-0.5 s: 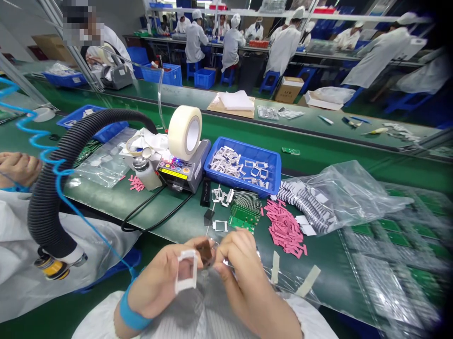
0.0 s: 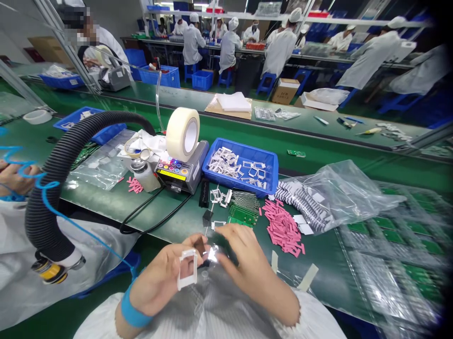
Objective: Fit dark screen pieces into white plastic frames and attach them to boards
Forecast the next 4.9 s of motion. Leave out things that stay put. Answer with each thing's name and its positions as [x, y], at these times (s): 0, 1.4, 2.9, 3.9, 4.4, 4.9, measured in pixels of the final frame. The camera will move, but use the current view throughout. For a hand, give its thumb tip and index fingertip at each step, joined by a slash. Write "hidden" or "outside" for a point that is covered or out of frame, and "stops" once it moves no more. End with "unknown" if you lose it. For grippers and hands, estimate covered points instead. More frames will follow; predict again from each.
white plastic frame: [188, 268] [198, 309] [180, 267] [206, 287] [199, 280] [204, 270]
dark screen piece: [201, 247] [212, 265] [202, 251] [206, 286] [200, 279] [203, 269]
left hand: [178, 257]/[198, 260] [190, 336]/[217, 301] [169, 254]/[192, 256] [217, 262]/[224, 291] [208, 255]/[219, 276] [199, 257]/[212, 259]
right hand: [215, 251]/[210, 236] [220, 252]/[221, 261] [220, 247]/[216, 238] [216, 271]/[197, 270] [214, 323]/[190, 267] [280, 219]/[272, 215]

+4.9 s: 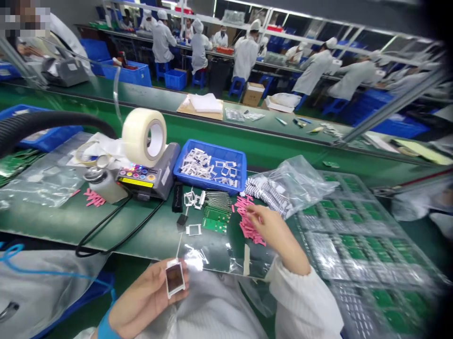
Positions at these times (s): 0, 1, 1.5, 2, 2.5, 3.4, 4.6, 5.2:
white plastic frame: [175, 279] [179, 274] [159, 285] [145, 260] [165, 279] [167, 247] [171, 252] [165, 256]
dark screen piece: [174, 278] [179, 275] [159, 285] [144, 260] [165, 279] hidden hidden hidden
white backing sheet: hidden [201, 242] [171, 251] [161, 240] [180, 250] [168, 246] [171, 251] [165, 255]
pink connector strip: hidden hidden hidden hidden hidden hidden [220, 229] [168, 268]
left hand: [169, 267]/[185, 265] [170, 271]/[190, 257] [146, 282]/[172, 265] [131, 252]/[158, 241] [150, 276]/[178, 268] [160, 251]/[169, 232] [160, 248]/[174, 238] [158, 252]/[173, 241]
right hand: [250, 214]/[243, 210] [198, 244]/[200, 237] [176, 244]/[170, 235] [187, 244]/[182, 249] [188, 242]/[178, 248] [176, 254]/[170, 252] [223, 218]/[221, 223] [176, 256]/[173, 265]

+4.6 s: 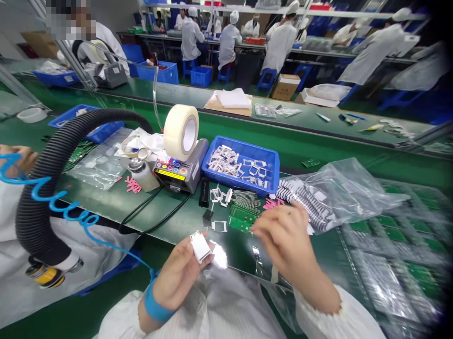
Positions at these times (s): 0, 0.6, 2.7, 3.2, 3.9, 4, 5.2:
white plastic frame: [201, 247] [197, 250] [105, 261] [155, 233] [184, 238] [186, 239] [200, 268]
dark screen piece: hidden hidden [104, 260] [155, 233] [185, 239] [187, 239] [200, 272]
pink connector strip: [252, 232] [202, 262] hidden hidden hidden hidden hidden
left hand: [191, 241]/[203, 234] [191, 245]/[203, 235] [109, 261]/[119, 249] [152, 237]/[153, 225] [179, 240]/[185, 226] [182, 240]/[188, 226] [198, 265]/[204, 257]
right hand: [256, 221]/[252, 225] [210, 252]/[205, 260] [185, 192]/[184, 192] [174, 185]/[177, 192] [193, 232]/[192, 240] [195, 230]/[195, 239] [205, 264]/[195, 261]

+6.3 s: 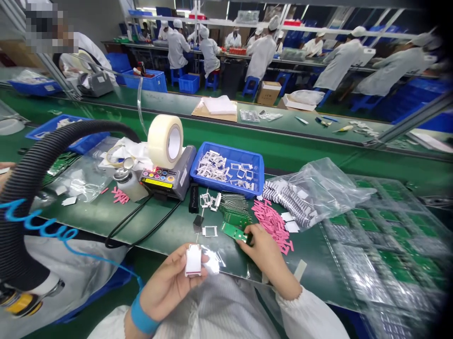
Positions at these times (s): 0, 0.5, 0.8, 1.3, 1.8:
white plastic frame: [193, 261] [201, 278] [200, 285] [202, 266] [193, 277]
white backing sheet: [193, 260] [201, 276] [200, 284] [203, 264] [194, 275]
pink connector strip: [193, 273] [199, 282] [199, 280] [200, 277] hidden
green circuit board: [236, 233] [203, 259] [201, 266] [219, 259] [206, 277]
left hand: [187, 255]/[196, 247] [201, 262]/[209, 256] [200, 261]/[211, 270] [199, 256]/[210, 253] [197, 264]/[213, 277]
right hand: [240, 239]/[244, 234] [219, 277]/[220, 248] [222, 276]/[217, 254] [237, 247]/[229, 259] [210, 240]/[210, 250]

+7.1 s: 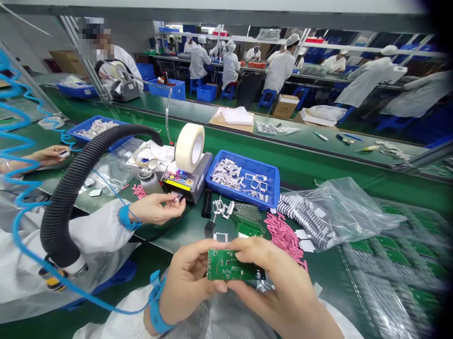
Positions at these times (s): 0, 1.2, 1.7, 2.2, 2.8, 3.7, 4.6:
white plastic frame: hidden hidden hidden [213, 246] [209, 243] [166, 256] [192, 257]
dark screen piece: hidden hidden hidden [212, 247] [208, 244] [166, 256] [192, 257]
green circuit board: [232, 265] [226, 267] [221, 244] [216, 229] [210, 229] [166, 242] [191, 240]
left hand: [229, 287]/[226, 248] [224, 292]/[221, 246] [216, 274]/[232, 260] [206, 242]/[213, 243] [203, 241]/[209, 240] [160, 256]/[168, 248] [186, 262]/[193, 249]
right hand: [233, 277]/[237, 263] [230, 280]/[229, 273] [226, 268]/[230, 267] [238, 253]/[238, 241] [209, 247]/[209, 232] [193, 209]/[197, 190] [221, 251]/[216, 252]

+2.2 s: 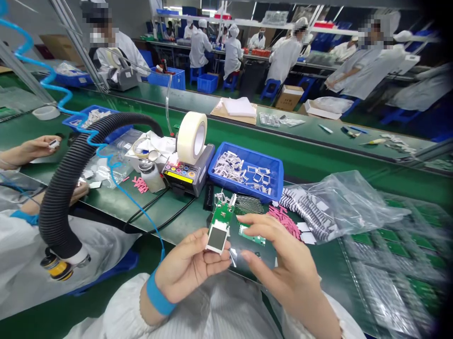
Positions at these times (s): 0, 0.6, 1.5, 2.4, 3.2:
white plastic frame: [217, 238] [213, 236] [169, 248] [196, 250] [179, 248]
dark screen piece: [217, 239] [212, 237] [169, 248] [196, 250] [179, 248]
green circuit board: [221, 221] [214, 222] [168, 234] [195, 233] [178, 232]
left hand: [211, 235]/[218, 236] [207, 233]/[213, 233] [163, 248]/[171, 240] [190, 254]/[197, 241] [173, 253]/[181, 242]
right hand: [245, 246]/[244, 234] [213, 239]/[214, 225] [196, 202]/[200, 182] [225, 243]/[220, 245] [196, 209]/[198, 202]

